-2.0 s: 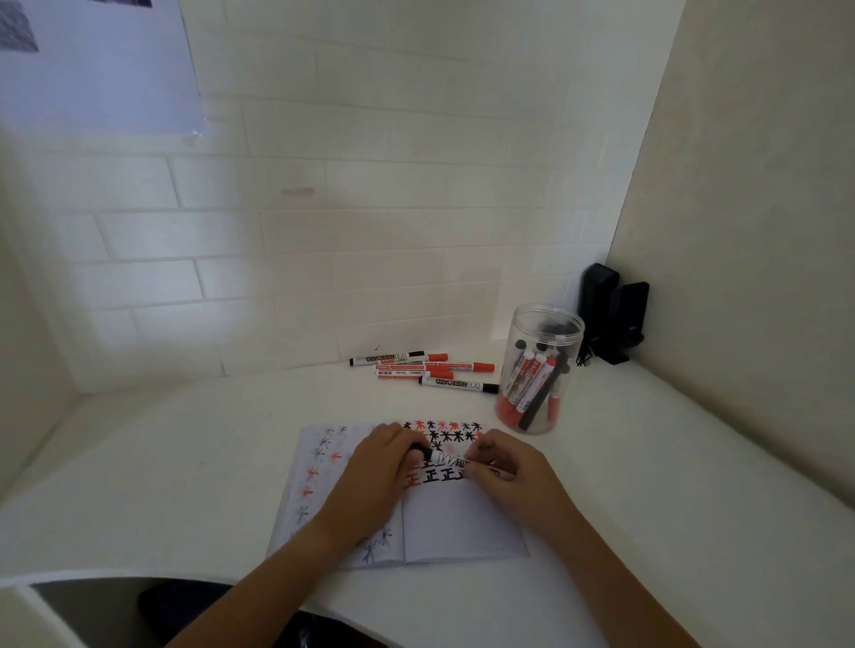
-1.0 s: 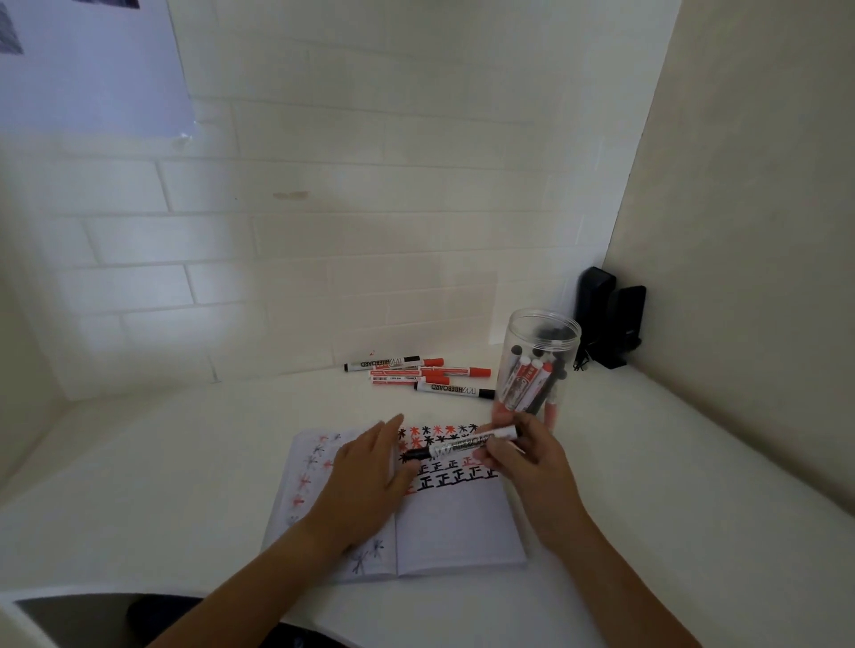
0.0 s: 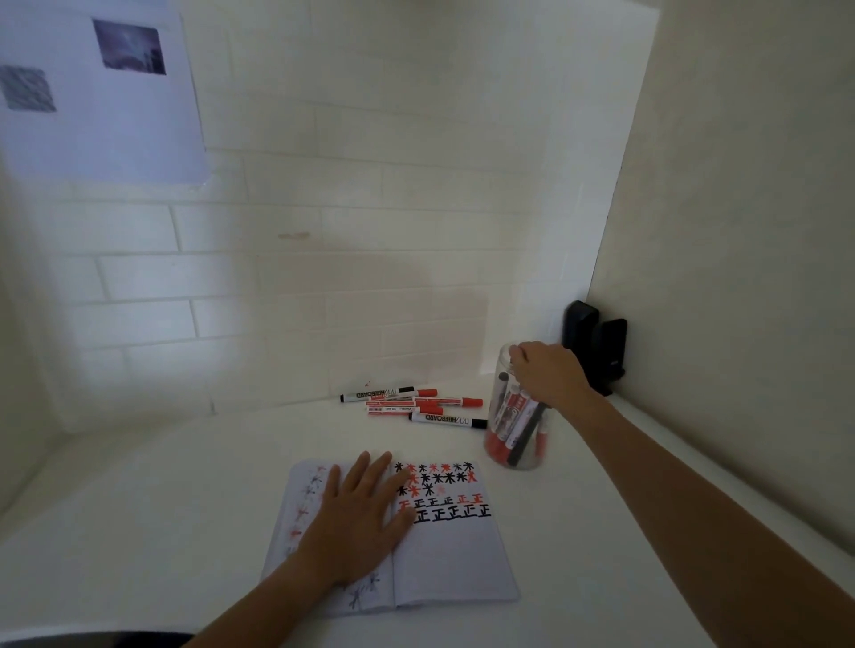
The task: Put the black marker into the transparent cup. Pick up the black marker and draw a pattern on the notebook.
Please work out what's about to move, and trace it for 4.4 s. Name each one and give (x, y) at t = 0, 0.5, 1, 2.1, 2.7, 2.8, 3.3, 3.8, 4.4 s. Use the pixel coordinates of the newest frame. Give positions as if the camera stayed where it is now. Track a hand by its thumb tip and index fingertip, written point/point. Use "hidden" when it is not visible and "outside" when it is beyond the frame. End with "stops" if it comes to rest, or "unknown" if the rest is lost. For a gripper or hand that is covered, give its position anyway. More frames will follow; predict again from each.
black whiteboard marker: (448, 421) (448, 421) (420, 407) (415, 503) (415, 516) hidden hidden hidden hidden
black marker cap: (478, 424) hidden hidden (388, 493) hidden hidden hidden hidden (382, 470)
left hand: (412, 507)/(409, 460) (409, 500)/(407, 460) (410, 498)/(406, 460) (393, 491)/(388, 508) (403, 493)/(399, 514) (402, 490)/(396, 513) (403, 496)/(399, 514) (403, 497)/(398, 513) (389, 474)/(391, 468)
right hand: (521, 360)/(526, 364) (441, 390)/(437, 388) (440, 421)/(435, 401) (415, 510)/(414, 487) (408, 512)/(411, 498) (407, 511)/(409, 498) (403, 517)/(408, 501) (403, 514)/(412, 508) (443, 492)/(434, 461)

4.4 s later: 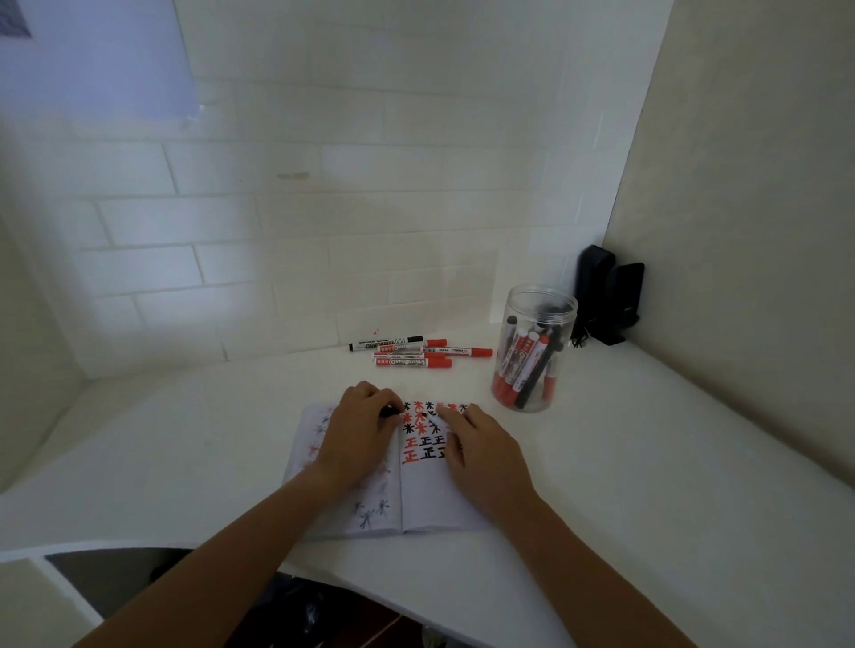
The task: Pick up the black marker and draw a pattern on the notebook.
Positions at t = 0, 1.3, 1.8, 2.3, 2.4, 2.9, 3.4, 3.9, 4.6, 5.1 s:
black whiteboard marker: hidden (478, 431) (461, 444) (460, 444) (465, 441) (469, 439) (463, 444) (465, 441) (496, 423) (495, 422)
black marker cap: (390, 410) (394, 393) (394, 393) (394, 393) (394, 393) (394, 393) (394, 393) (394, 393) (399, 392) (405, 386)
left hand: (397, 415)/(399, 409) (414, 490)/(411, 424) (414, 492)/(411, 423) (415, 492)/(410, 424) (415, 493)/(411, 424) (414, 491)/(412, 424) (414, 492)/(411, 424) (414, 490)/(411, 423) (392, 404)/(395, 381) (400, 392)/(407, 383)
right hand: (449, 430)/(440, 402) (448, 412)/(437, 422) (423, 448)/(436, 455) (424, 451)/(439, 458) (431, 450)/(444, 458) (431, 450)/(442, 459) (427, 452)/(438, 461) (432, 458)/(444, 461) (453, 424)/(466, 441) (450, 423)/(467, 437)

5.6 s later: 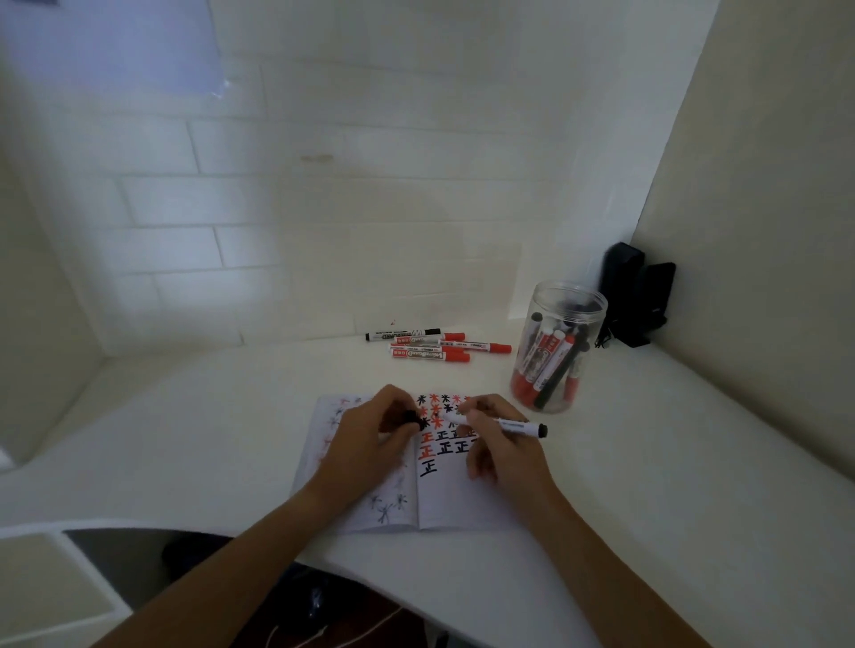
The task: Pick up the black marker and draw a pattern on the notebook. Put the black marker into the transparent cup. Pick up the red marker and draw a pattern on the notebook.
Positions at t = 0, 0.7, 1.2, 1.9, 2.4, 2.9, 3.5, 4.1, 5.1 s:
black whiteboard marker: (498, 425) (474, 432) (459, 413) (450, 437) (451, 436) (570, 298) (550, 325) hidden hidden
black marker cap: (410, 417) (413, 427) (410, 420) hidden hidden (523, 321) hidden hidden hidden
red whiteboard marker: (430, 355) (430, 355) (430, 355) (430, 355) (430, 355) (430, 355) (430, 355) (430, 355) (452, 385)
red marker cap: (457, 357) (457, 357) (457, 357) (457, 357) (457, 357) (457, 357) (457, 357) (457, 357) (423, 412)
left hand: (415, 423)/(416, 412) (420, 434)/(425, 420) (423, 421)/(427, 414) (414, 422)/(407, 444) (418, 421)/(413, 438) (428, 436)/(422, 394) (425, 436)/(421, 393) (424, 425)/(421, 400) (419, 419)/(423, 408)
right hand: (472, 409)/(464, 415) (452, 425)/(456, 430) (481, 399)/(471, 410) (453, 438)/(461, 441) (456, 430)/(464, 438) (603, 272)/(618, 254) (546, 296)/(547, 290) (450, 330)/(450, 334) (435, 398)/(433, 395)

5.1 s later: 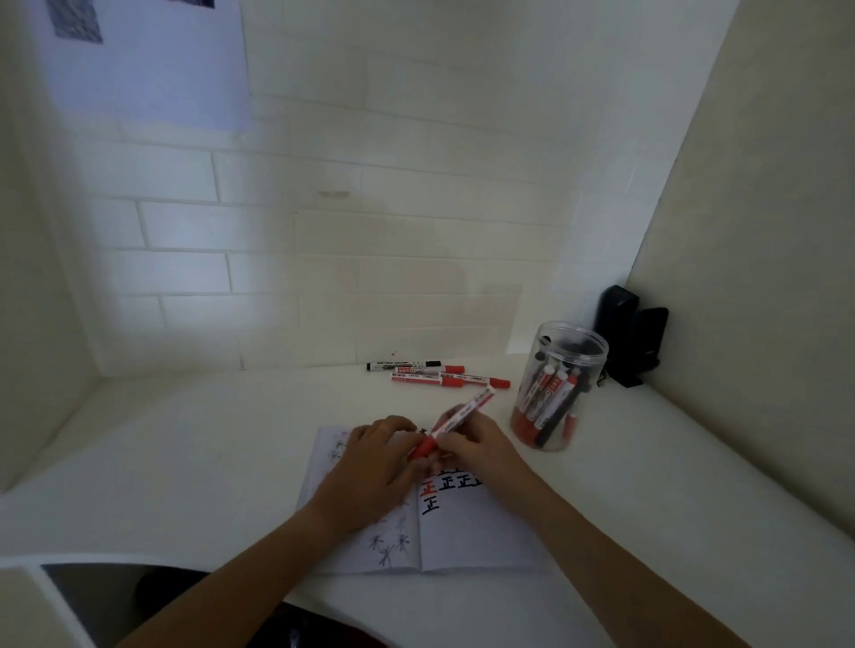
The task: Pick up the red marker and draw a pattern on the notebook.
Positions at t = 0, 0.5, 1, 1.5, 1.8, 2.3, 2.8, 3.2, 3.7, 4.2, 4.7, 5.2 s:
red whiteboard marker: (454, 421) (459, 460) (483, 441) (490, 457) (489, 461) (505, 485) (496, 480) stops
left hand: (423, 455)/(425, 444) (418, 452)/(416, 451) (400, 443)/(410, 442) (415, 459)/(422, 448) (422, 470)/(429, 437) (431, 483)/(436, 435) stops
right hand: (439, 434)/(437, 431) (470, 452)/(473, 462) (493, 442)/(467, 441) (483, 435)/(468, 450) (474, 446)/(468, 443) (471, 470)/(473, 467) (463, 482)/(476, 492) (461, 484)/(476, 496) (464, 483)/(479, 498) (469, 483)/(482, 498) (461, 487)/(478, 501) (463, 492)/(481, 502)

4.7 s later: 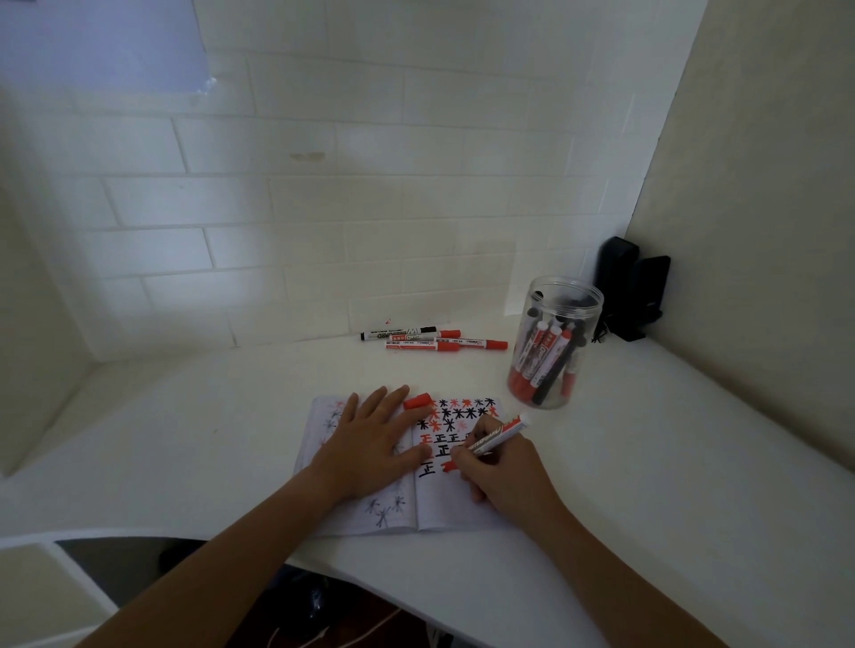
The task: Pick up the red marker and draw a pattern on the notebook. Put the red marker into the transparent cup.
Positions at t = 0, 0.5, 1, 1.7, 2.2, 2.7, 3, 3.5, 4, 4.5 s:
red whiteboard marker: (489, 442) (489, 442) (512, 428) (501, 427) (488, 430) (470, 419) (473, 433) (472, 436) (480, 404) (570, 270)
red marker cap: (417, 401) (417, 401) (417, 401) (440, 431) (434, 419) (434, 415) (437, 427) (434, 430) (439, 403) (554, 296)
left hand: (426, 446)/(427, 399) (426, 445)/(428, 399) (428, 444)/(428, 396) (431, 423)/(436, 415) (430, 421)/(436, 415) (430, 416)/(431, 409) (437, 421)/(435, 416) (434, 424)/(435, 423) (435, 411)/(442, 397) (433, 418)/(439, 399)
right hand: (456, 447)/(473, 459) (458, 452)/(476, 460) (474, 435)/(488, 449) (484, 416)/(478, 418) (472, 422)/(476, 429) (500, 408)/(494, 411) (470, 431)/(475, 430) (465, 434)/(473, 437) (493, 398)/(498, 383) (579, 241)/(579, 233)

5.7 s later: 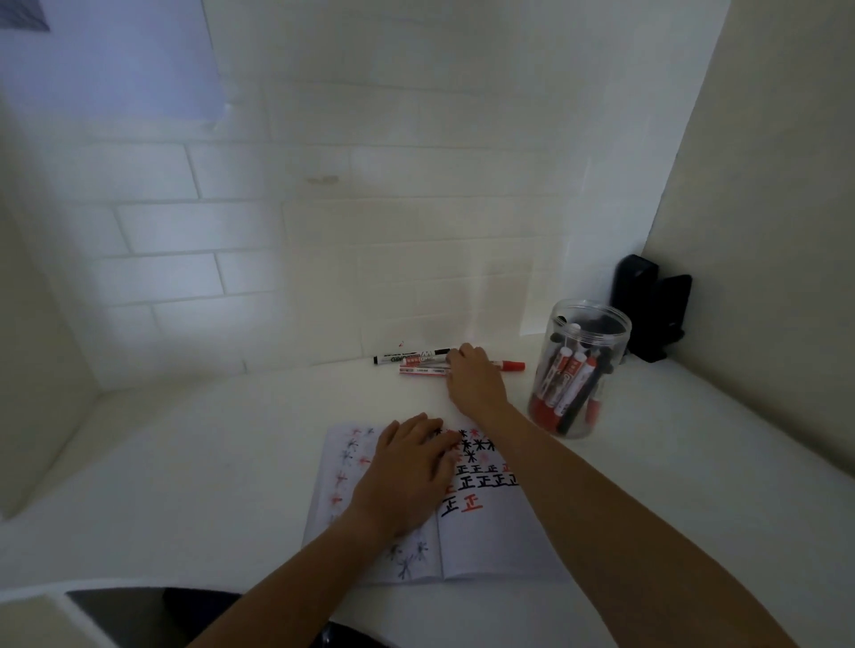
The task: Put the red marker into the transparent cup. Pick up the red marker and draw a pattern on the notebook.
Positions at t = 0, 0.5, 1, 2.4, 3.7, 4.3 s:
red whiteboard marker: (436, 369) (454, 368) (485, 441) (513, 445) (541, 448) (546, 487)
red marker cap: hidden hidden (449, 440) (427, 434) (441, 422) (441, 422)
left hand: (451, 446)/(457, 428) (446, 444)/(455, 424) (449, 443)/(449, 441) (431, 433)/(429, 427) (457, 489)/(454, 439) (456, 487)/(452, 436)
right hand: (456, 369)/(452, 359) (455, 389)/(464, 391) (503, 433)/(506, 440) (507, 445)/(486, 442) (516, 427)/(500, 439) (502, 476)/(508, 480)

